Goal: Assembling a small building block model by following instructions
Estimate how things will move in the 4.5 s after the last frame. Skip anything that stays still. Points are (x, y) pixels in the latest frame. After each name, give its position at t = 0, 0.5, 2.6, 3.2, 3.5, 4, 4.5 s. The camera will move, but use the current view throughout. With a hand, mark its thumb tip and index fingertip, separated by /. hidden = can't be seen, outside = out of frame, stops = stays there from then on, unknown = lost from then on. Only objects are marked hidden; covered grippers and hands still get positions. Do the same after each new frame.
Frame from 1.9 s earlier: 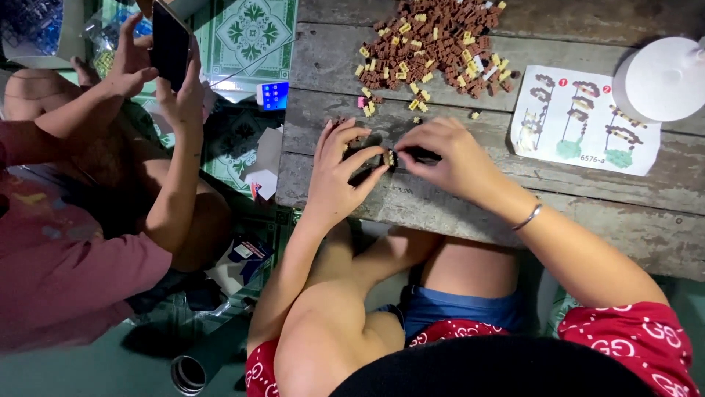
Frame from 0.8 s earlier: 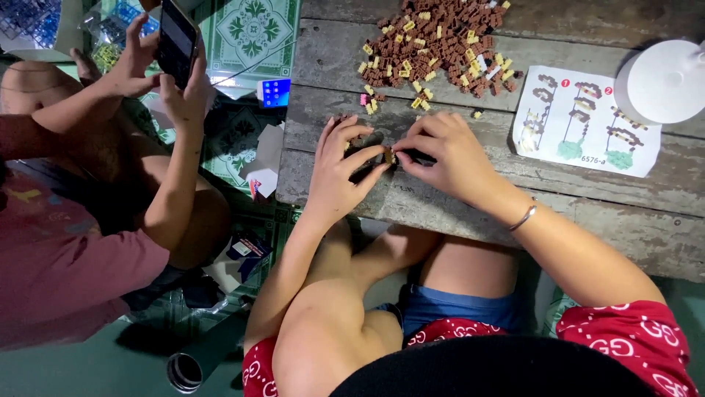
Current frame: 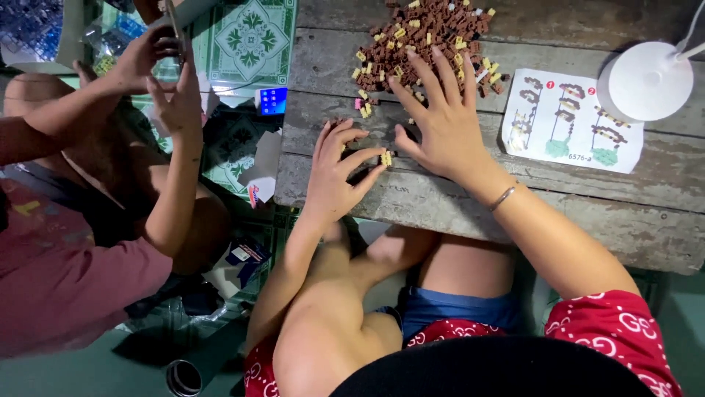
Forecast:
left hand: (382, 165)/(384, 151) (383, 163)/(382, 150) (384, 162)/(379, 149) (379, 158)/(376, 145) (377, 157)/(372, 139) (410, 129)/(411, 115) (410, 146)/(406, 131)
right hand: (393, 124)/(387, 78) (395, 141)/(403, 133) (556, 99)/(545, 97) (421, 112)/(422, 97) (420, 129)/(419, 126) (431, 135)/(428, 126) (430, 140)/(428, 132)

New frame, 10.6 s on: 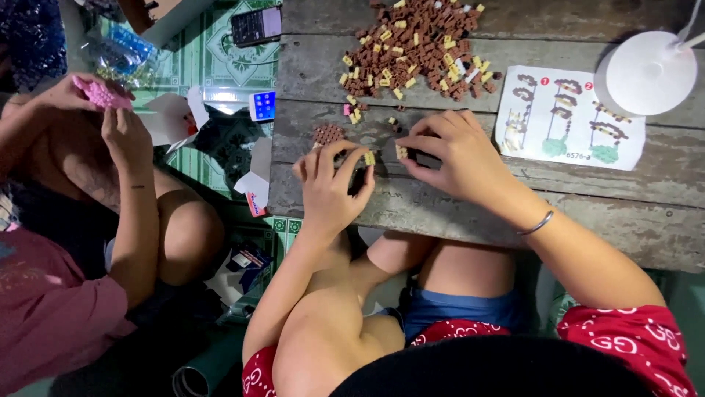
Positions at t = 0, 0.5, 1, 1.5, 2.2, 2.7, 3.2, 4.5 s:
yellow and brown block assembly: (369, 158) (376, 162) (376, 161) (376, 162) (381, 161) (381, 163) stops
small yellow and brown block piece: (401, 151) (391, 158) (390, 158) (388, 158) (389, 159) (387, 160) (387, 161) hidden
left hand: (370, 168)/(367, 153) (375, 167)/(371, 157) (375, 168)/(371, 158) (371, 167)/(370, 157) (377, 171)/(381, 154) (378, 169)/(380, 158) stops
right hand: (405, 156)/(403, 143) (395, 163)/(392, 149) (392, 163)/(391, 151) (391, 165)/(394, 157) (399, 134)/(399, 125) (398, 154)/(398, 147) (398, 155)/(399, 150) (407, 118)/(409, 111)

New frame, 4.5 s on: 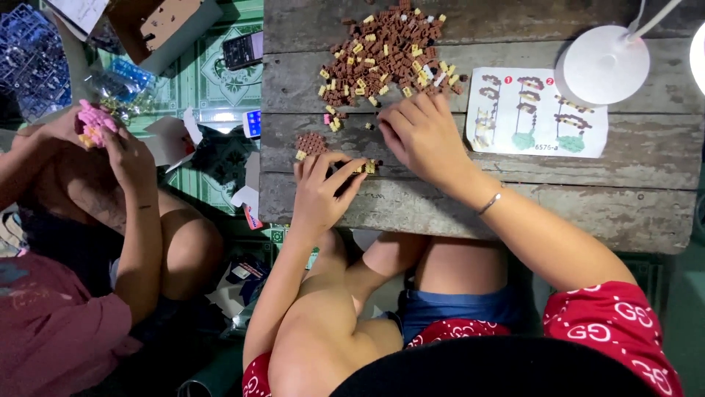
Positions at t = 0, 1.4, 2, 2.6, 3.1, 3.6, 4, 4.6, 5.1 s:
left hand: (363, 172)/(364, 163) (360, 171)/(360, 158) (360, 169)/(357, 158) (359, 169)/(357, 158) (357, 168)/(354, 158) (359, 171)/(355, 154) (359, 172)/(345, 143) stops
right hand: (384, 122)/(385, 116) (385, 161)/(382, 153) (379, 169)/(376, 160) (380, 169)/(376, 160) (378, 169)/(378, 166) (396, 147)/(397, 145) (418, 110)/(424, 112) (389, 161)/(379, 148) (380, 170)/(376, 160)

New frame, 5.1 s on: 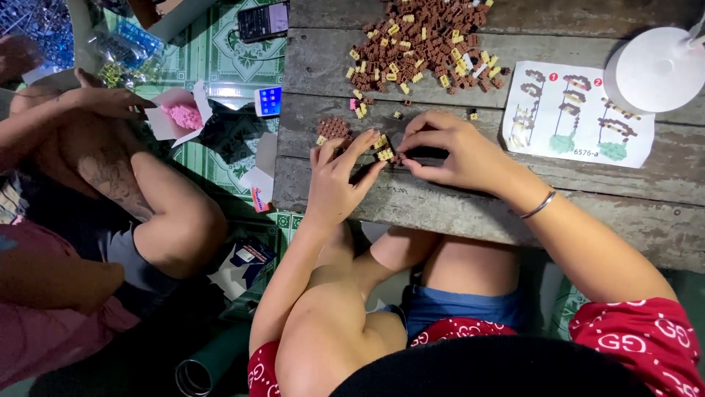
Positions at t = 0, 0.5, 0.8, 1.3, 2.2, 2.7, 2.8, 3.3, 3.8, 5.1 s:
left hand: (381, 162)/(373, 132) (381, 162)/(374, 132) (381, 161)/(374, 131) (377, 160)/(369, 133) (383, 164)/(378, 141) stops
right hand: (405, 163)/(402, 152) (406, 162)/(403, 154) (406, 163)/(402, 153) (399, 160)/(401, 154) (413, 294)/(395, 312) (430, 171)/(406, 175) (481, 80)/(465, 57) (431, 96)/(438, 100) (405, 150)/(398, 144) (405, 155)/(402, 146)

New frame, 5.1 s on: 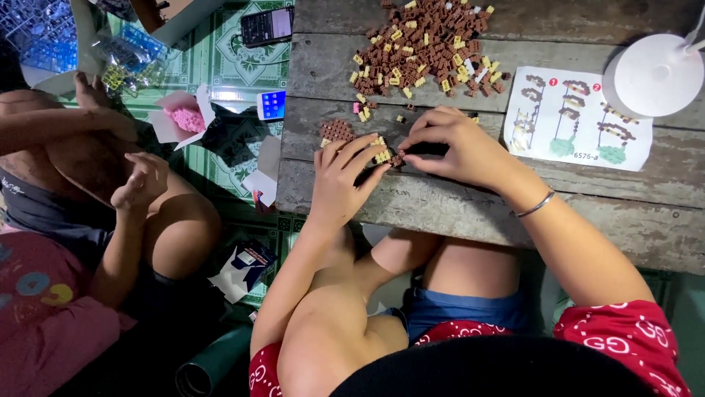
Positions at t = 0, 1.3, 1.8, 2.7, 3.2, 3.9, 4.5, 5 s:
right hand: (408, 158)/(406, 149) (401, 156)/(408, 149) (402, 155)/(406, 155) (410, 84)/(415, 81) (407, 151)/(403, 146) (408, 152)/(403, 135) (408, 145)/(403, 136) (406, 146)/(402, 135)

